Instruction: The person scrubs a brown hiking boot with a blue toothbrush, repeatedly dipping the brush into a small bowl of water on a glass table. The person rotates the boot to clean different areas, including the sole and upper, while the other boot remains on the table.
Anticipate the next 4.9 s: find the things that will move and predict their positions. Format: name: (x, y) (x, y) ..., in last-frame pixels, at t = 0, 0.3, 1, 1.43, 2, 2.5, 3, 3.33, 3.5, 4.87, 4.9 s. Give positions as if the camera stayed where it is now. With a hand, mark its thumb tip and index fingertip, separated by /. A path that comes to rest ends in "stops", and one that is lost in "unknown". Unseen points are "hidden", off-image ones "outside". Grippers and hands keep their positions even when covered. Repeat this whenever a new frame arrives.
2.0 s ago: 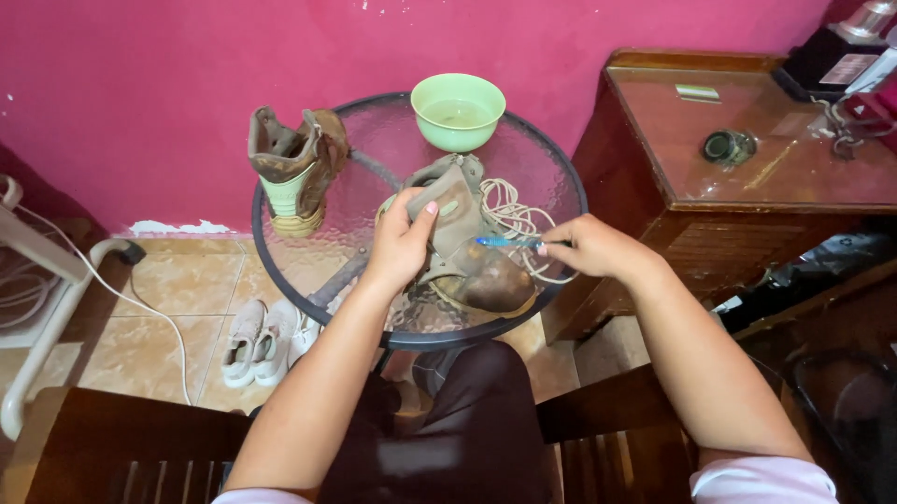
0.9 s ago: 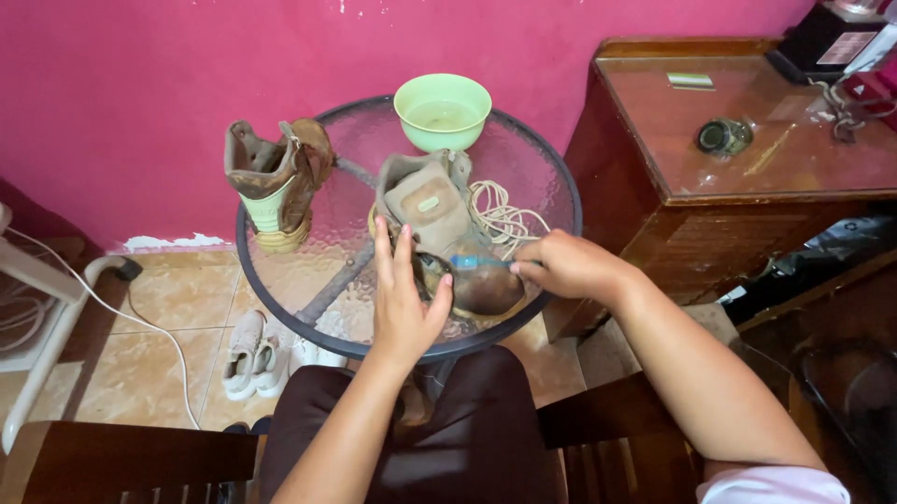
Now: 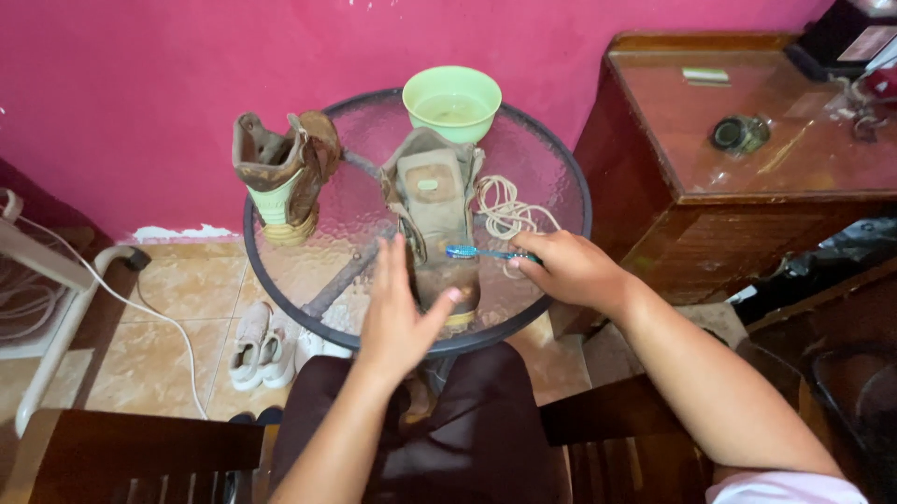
blue toothbrush: (489, 253) (484, 271) (473, 271) (463, 266) (476, 262) (479, 278) (472, 284) (470, 285) (499, 277) (471, 289) (470, 287)
left hand: (456, 298)/(398, 233) (468, 322)/(405, 251) (459, 323)/(406, 258) (461, 322)/(377, 251) (459, 324)/(384, 249) (453, 317)/(405, 259) stops
right hand: (518, 264)/(516, 255) (510, 282)/(499, 278) (494, 282)/(506, 279) (489, 275)/(494, 273) (500, 270)/(504, 267) (506, 287)/(490, 285) (497, 292)/(478, 286) (500, 294)/(482, 290) (523, 282)/(506, 281) (499, 289)/(496, 281) (497, 292)/(494, 283)

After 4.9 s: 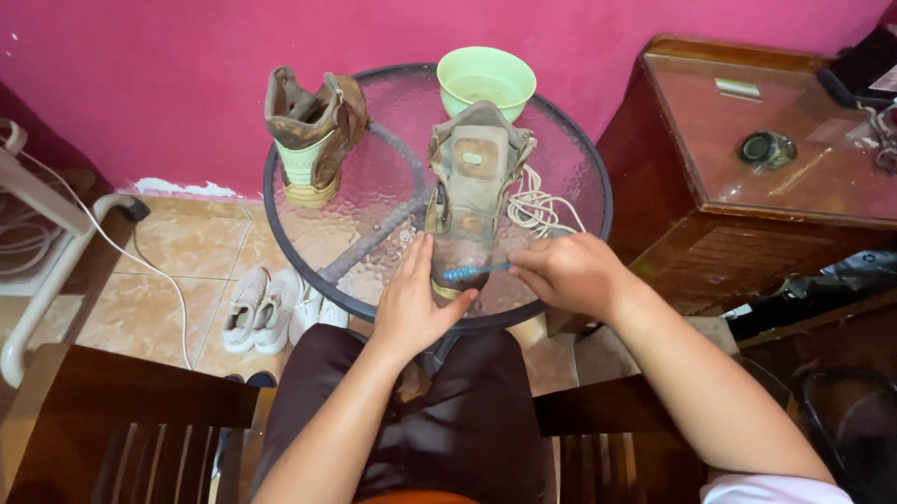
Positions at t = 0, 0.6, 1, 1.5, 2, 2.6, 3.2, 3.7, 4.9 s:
brown hiking boot: (471, 197) (472, 197) (470, 197) (462, 192) (451, 197) (450, 199) (465, 199) (468, 194) (472, 191)
blue toothbrush: (489, 269) (485, 270) (477, 257) (452, 258) (442, 232) (445, 225) (473, 241) (483, 242) (493, 290)
left hand: (476, 299)/(429, 236) (478, 302)/(417, 226) (480, 303)/(400, 221) (475, 300)/(397, 220) (471, 299)/(395, 220) (474, 291)/(408, 221) (476, 298)/(416, 225) (476, 295)/(438, 230) (477, 304)/(455, 240)
right hand: (516, 276)/(513, 267) (508, 273)/(521, 268) (493, 255)/(518, 247) (472, 230)/(486, 243) (465, 202)/(481, 216) (476, 210)/(482, 211) (497, 234)/(505, 236) (508, 247)/(517, 254) (531, 300)/(522, 288)

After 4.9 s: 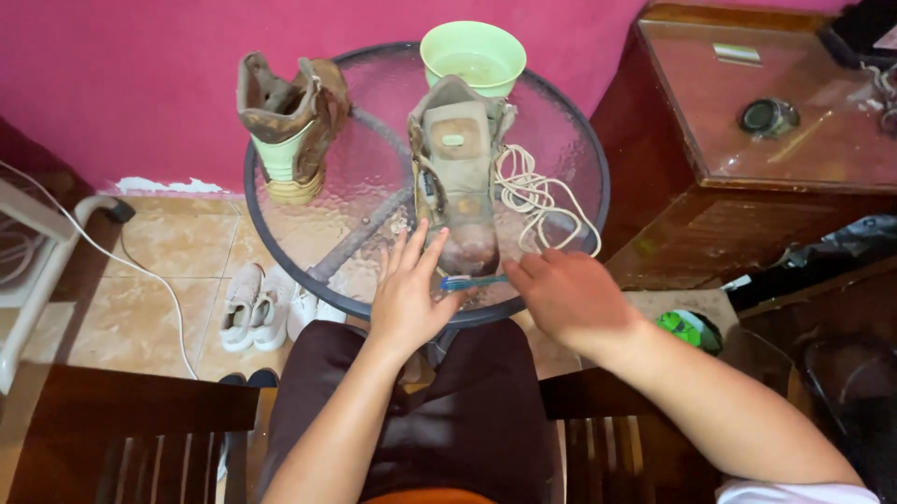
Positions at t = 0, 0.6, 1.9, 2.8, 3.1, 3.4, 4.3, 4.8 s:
blue toothbrush: (486, 280) (499, 291) (504, 272) (516, 266) (502, 270) (519, 259) (522, 238) (501, 246)
right hand: (526, 288)/(517, 276) (552, 318)/(551, 320) (524, 269)/(515, 264) (542, 259)/(533, 258) (526, 267)/(523, 264) (545, 257)/(544, 253) (545, 248)/(536, 247) (529, 253)/(530, 250)

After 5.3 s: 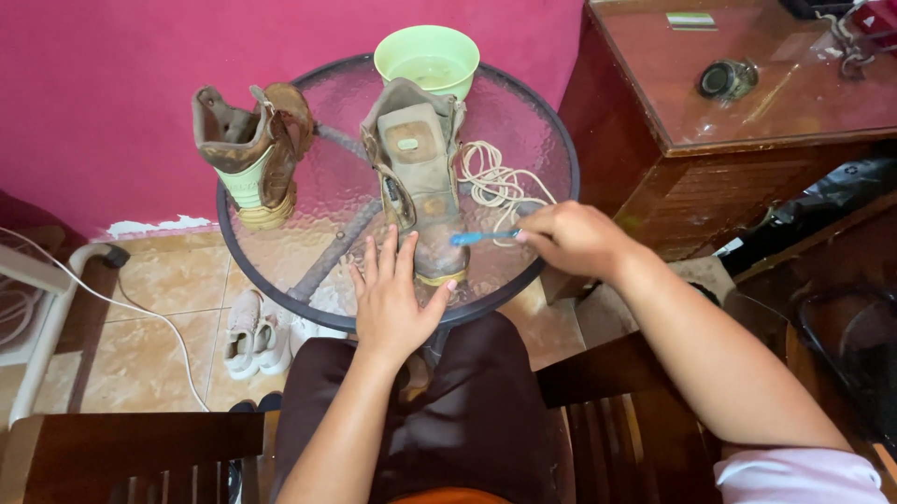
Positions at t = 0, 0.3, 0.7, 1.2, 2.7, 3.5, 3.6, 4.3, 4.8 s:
blue toothbrush: (496, 235) (503, 228) (501, 241) (481, 260) (482, 254) (479, 253) (469, 267) (469, 265) (471, 258)
left hand: (452, 286)/(416, 234) (449, 287)/(427, 239) (455, 292)/(425, 244) (443, 293)/(418, 246) (431, 295)/(412, 242) (422, 293)/(408, 242) stops
right hand: (519, 240)/(514, 240) (526, 236)/(522, 240) (522, 239)/(515, 238) (506, 252)/(499, 249) (505, 248)/(507, 242) (502, 248)/(498, 240) (492, 258)/(490, 255) (492, 261)/(493, 256) (489, 254)/(486, 250)

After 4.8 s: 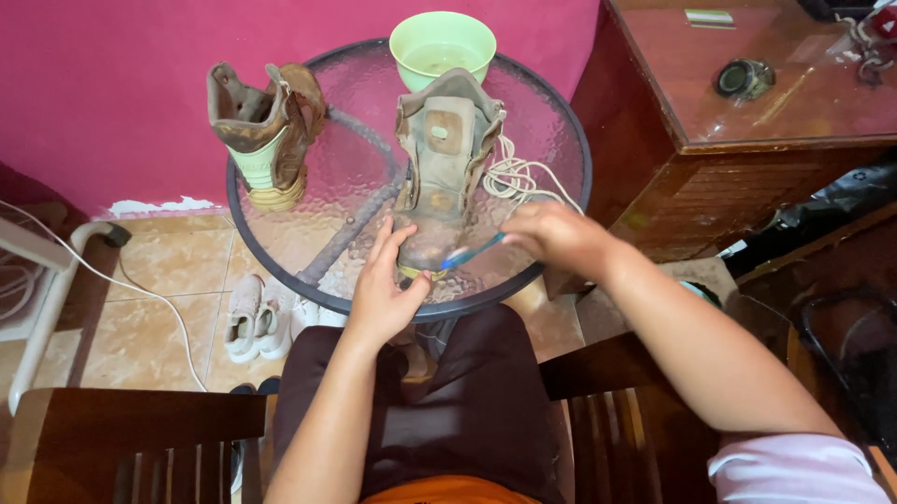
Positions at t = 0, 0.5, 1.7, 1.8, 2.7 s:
brown hiking boot: (443, 174) (441, 173) (458, 191) (459, 192) (462, 184)
blue toothbrush: (481, 248) (501, 221) (489, 235) (480, 247) (473, 222)
left hand: (428, 280)/(418, 228) (445, 278)/(415, 226) (421, 281)/(393, 229) (425, 282)/(398, 229) (459, 285)/(403, 230)
right hand: (500, 244)/(496, 241) (525, 218)/(529, 216) (514, 234)/(522, 230) (506, 247)/(511, 243) (496, 232)/(512, 222)

